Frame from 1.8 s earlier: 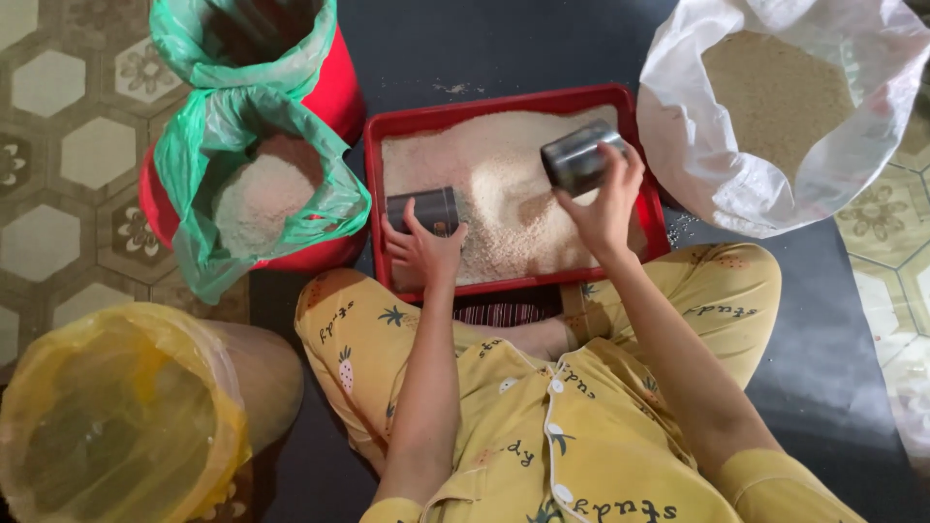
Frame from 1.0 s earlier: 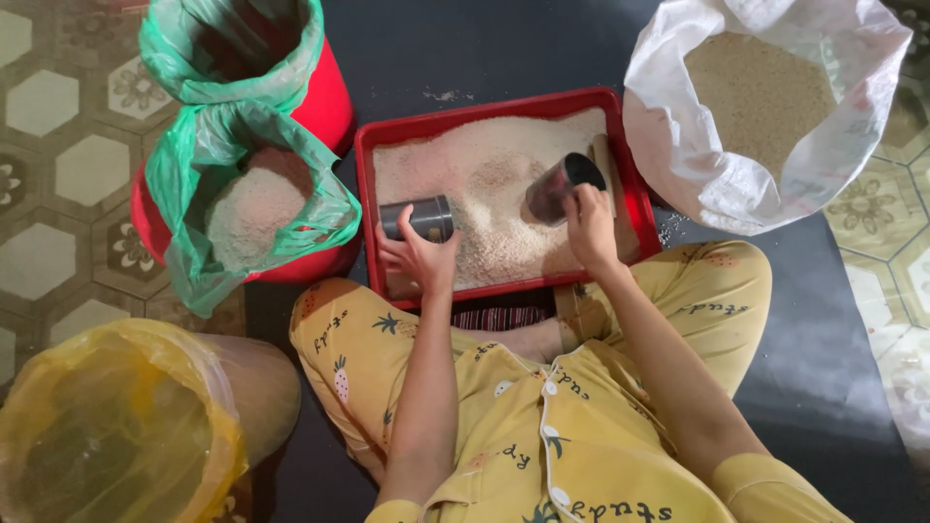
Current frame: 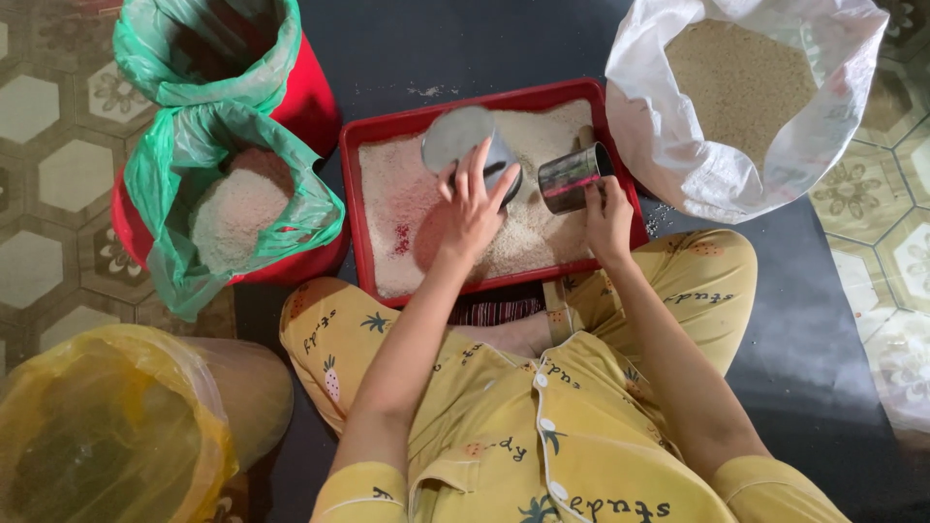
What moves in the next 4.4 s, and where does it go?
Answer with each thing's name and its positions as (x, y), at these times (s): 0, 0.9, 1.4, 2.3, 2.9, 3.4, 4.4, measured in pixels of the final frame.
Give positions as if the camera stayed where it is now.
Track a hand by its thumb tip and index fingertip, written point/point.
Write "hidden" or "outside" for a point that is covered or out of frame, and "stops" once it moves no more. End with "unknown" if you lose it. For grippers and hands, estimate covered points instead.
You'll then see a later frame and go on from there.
large dark grey metal cup: (471, 155) (509, 170) (463, 187) (486, 184) (429, 173) (464, 139) (421, 213)
small shiny steel cup: (575, 179) (588, 189) (578, 192) (556, 184) (489, 172) (494, 199) (494, 199)
pale wooden leveling stick: (587, 139) (587, 139) (587, 139) (587, 139) (587, 139) (587, 139) (497, 177)
left hand: (503, 192)/(515, 166) (502, 166)/(470, 164) (463, 190)/(417, 188) (514, 187)/(460, 170) (415, 176)/(380, 184) (492, 186)/(464, 133) (418, 218)/(375, 228)
right hand: (586, 185)/(588, 190) (608, 195)/(605, 201) (596, 195)/(597, 201) (576, 177)/(575, 181) (479, 199)/(484, 197) (572, 204)/(589, 186) (529, 195)/(523, 175)

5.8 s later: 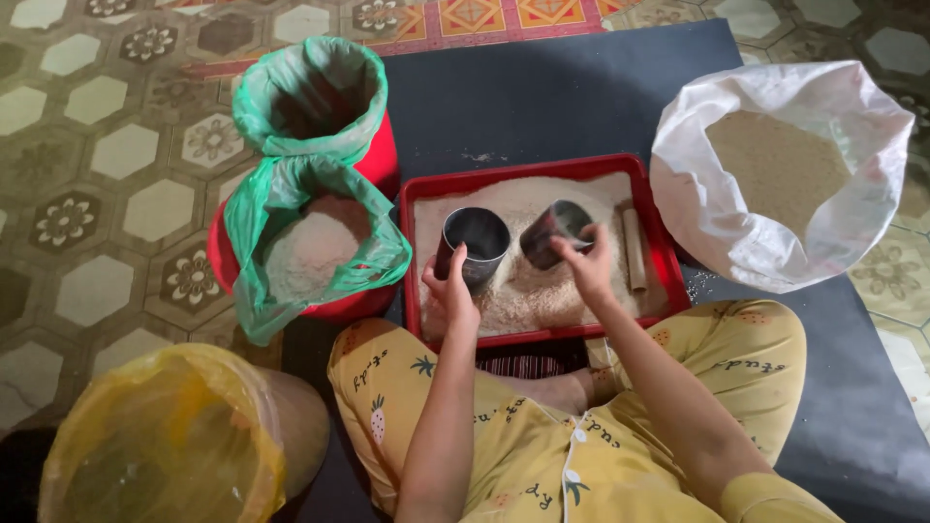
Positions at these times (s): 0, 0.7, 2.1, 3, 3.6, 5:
large dark grey metal cup: (472, 245) (477, 248) (467, 223) (495, 217) (498, 197) (471, 251)
small shiny steel cup: (555, 234) (369, 97) (610, 227) (558, 222) (544, 232) (542, 239)
pale wooden leveling stick: (634, 248) (634, 248) (634, 248) (634, 248) (634, 248) (599, 197)
left hand: (465, 243)/(436, 257) (462, 244)/(442, 249) (501, 236)/(443, 215) (480, 210)/(447, 221) (539, 228)/(487, 181) (499, 258)/(444, 244)
right hand: (545, 237)/(575, 232) (343, 147)/(299, 124) (634, 231)/(629, 248) (567, 222)/(579, 231) (538, 259)/(554, 250) (594, 240)/(609, 218)

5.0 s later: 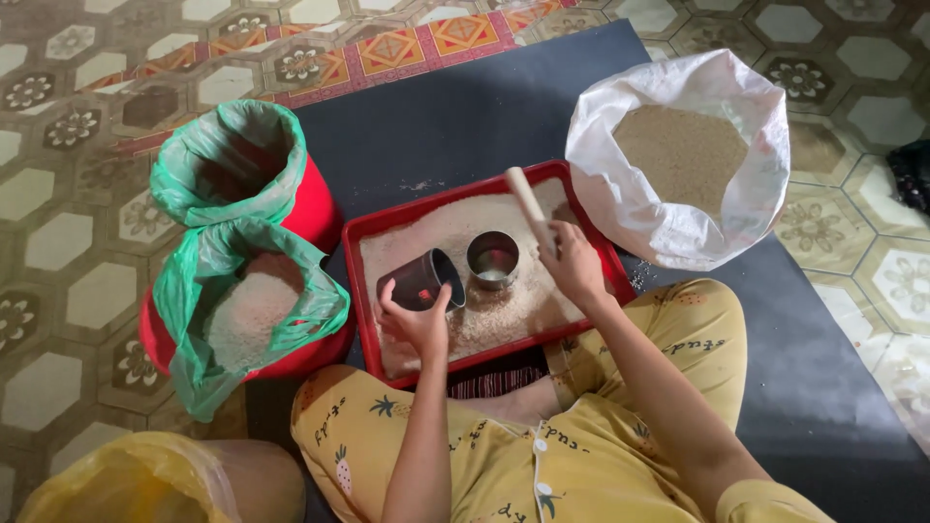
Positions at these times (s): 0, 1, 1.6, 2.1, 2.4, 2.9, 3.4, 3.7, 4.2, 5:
large dark grey metal cup: (423, 283) (422, 274) (426, 277) (427, 279) (432, 281) (429, 277) (458, 261) (469, 264) (416, 258) (456, 214)
small shiny steel cup: (493, 261) (493, 261) (447, 212) (245, 187) (276, 196) (547, 228) (530, 249) (520, 255) (481, 268) (482, 275)
pale wooden leveling stick: (532, 212) (557, 255) (557, 255) (557, 255) (557, 255) (557, 255) (557, 255) (557, 255) (557, 255) (567, 247)
left hand: (451, 286)/(395, 281) (464, 280)/(411, 265) (467, 284)/(415, 268) (468, 285)/(415, 270) (473, 285)/(420, 270) (473, 283)/(419, 265) (500, 270)/(448, 250) (489, 264)/(441, 251) (422, 258)/(369, 258) (474, 267)/(488, 223)
right hand: (541, 251)/(553, 227) (501, 294)/(528, 242) (437, 247)/(452, 175) (225, 233)/(193, 231) (263, 238)/(228, 242) (552, 216)/(570, 231) (542, 241)/(547, 255) (546, 240)/(530, 268) (472, 297)/(494, 284) (561, 280)/(578, 263)

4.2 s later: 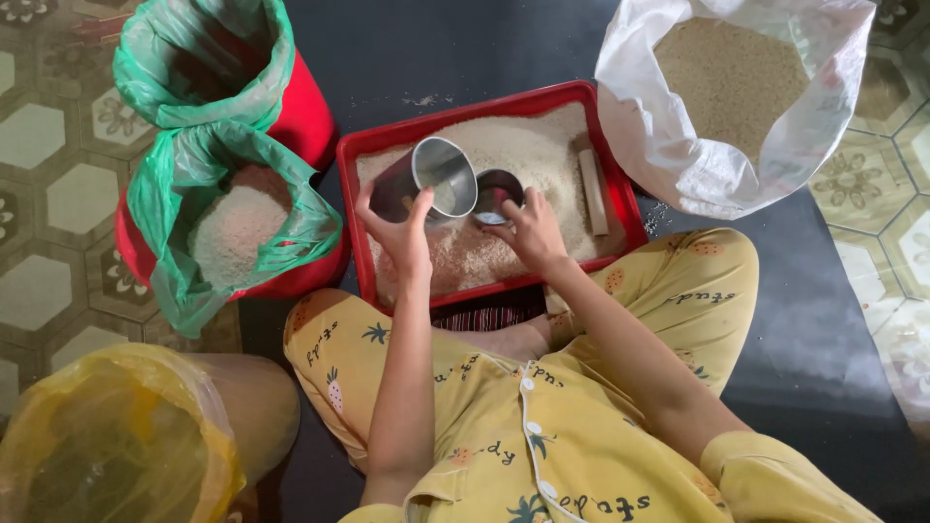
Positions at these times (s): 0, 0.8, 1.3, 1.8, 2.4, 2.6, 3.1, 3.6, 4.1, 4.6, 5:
large dark grey metal cup: (426, 183) (475, 134) (404, 216) (404, 231) (401, 230) (399, 229) (399, 230) (396, 226) (400, 219) stops
small shiny steel cup: (496, 199) (496, 207) (496, 207) (496, 207) (496, 207) (493, 210) (485, 206) (526, 210) (551, 204) (550, 207) (540, 198)
pale wooden leveling stick: (593, 190) (590, 182) (538, 165) (500, 208) (561, 216) (572, 204) stops
left hand: (434, 184)/(373, 179) (490, 198)/(513, 148) (432, 220)/(368, 206) (436, 231)/(382, 217) (436, 227)/(383, 213) (435, 228)/(383, 213) (434, 227)/(381, 213) (425, 228)/(377, 213) (411, 220)/(364, 211) (419, 219)/(367, 212) (425, 213)/(374, 206)
right hand: (483, 230)/(508, 218) (578, 218)/(599, 201) (554, 211)/(563, 181) (551, 198)/(535, 184) (558, 221)/(565, 187) (479, 236)/(506, 176) (461, 235)/(512, 166) (489, 239)/(548, 180) (523, 230)/(569, 181) (514, 231)/(564, 180) (517, 229)/(568, 171)

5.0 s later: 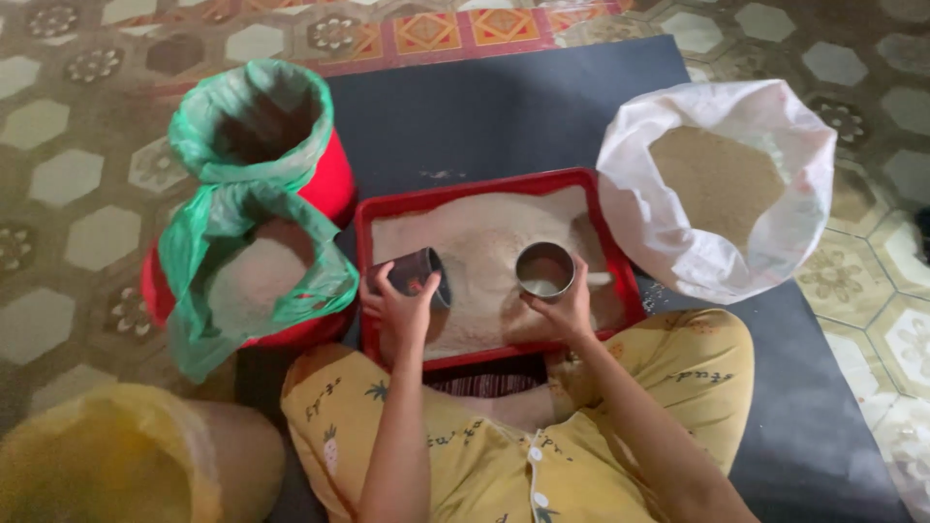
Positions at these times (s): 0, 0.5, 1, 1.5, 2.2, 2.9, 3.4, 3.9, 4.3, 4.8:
large dark grey metal cup: (410, 278) (408, 278) (401, 280) (400, 274) (449, 254) (425, 227) (466, 210) (473, 209) (405, 272) (409, 276)
small shiny steel cup: (545, 272) (339, 183) (243, 147) (505, 242) (520, 250) (496, 238) (494, 257) stops
pale wooden leveling stick: (594, 278) (594, 278) (594, 278) (594, 278) (594, 278) (594, 278) (594, 278) (560, 281) (558, 282) (498, 224)
left hand: (438, 276)/(391, 266) (443, 272)/(398, 261) (436, 277)/(391, 263) (441, 273)/(389, 256) (486, 265)/(434, 238) (428, 229)/(369, 224) (493, 251)/(468, 194) (492, 258)/(511, 219) (435, 275)/(380, 256) (436, 279)/(388, 260)
right hand: (521, 298)/(570, 250) (363, 208)/(329, 156) (289, 171)/(226, 148) (518, 242)/(535, 257) (543, 251)/(552, 259) (486, 267)/(512, 261) (541, 278)/(553, 255) (556, 294)/(551, 270) (557, 292)/(550, 273) (494, 238)/(489, 218)

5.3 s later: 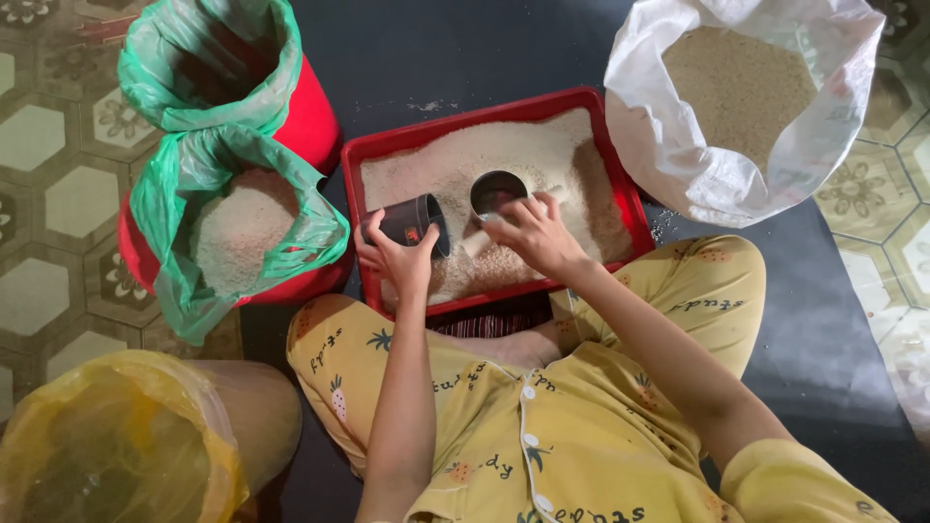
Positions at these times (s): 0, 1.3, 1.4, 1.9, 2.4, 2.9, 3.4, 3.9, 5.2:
large dark grey metal cup: (407, 228) (403, 232) (404, 234) (404, 234) (399, 233) (422, 214) (450, 205) (420, 179) (401, 230)
small shiny steel cup: (498, 199) (329, 112) (276, 90) (265, 111) (573, 171) (565, 188) (524, 197) (489, 200) (486, 219)
pale wooden leveling stick: (516, 221) (558, 235) (558, 235) (558, 235) (558, 235) (558, 235) (558, 235) (558, 235) (500, 173)
left hand: (437, 226)/(383, 212) (437, 228)/(386, 216) (440, 230)/(386, 217) (442, 229)/(389, 216) (432, 230)/(381, 217) (461, 220)/(409, 199) (468, 203)/(411, 194) (457, 186)/(386, 162) (439, 230)/(390, 217)
right hand: (499, 240)/(486, 225) (348, 158)/(291, 77) (283, 133)/(210, 101) (277, 140)/(210, 148) (567, 175)/(585, 188) (571, 187)/(581, 196) (537, 191)/(538, 211) (477, 229)/(491, 213) (475, 197)/(472, 176)

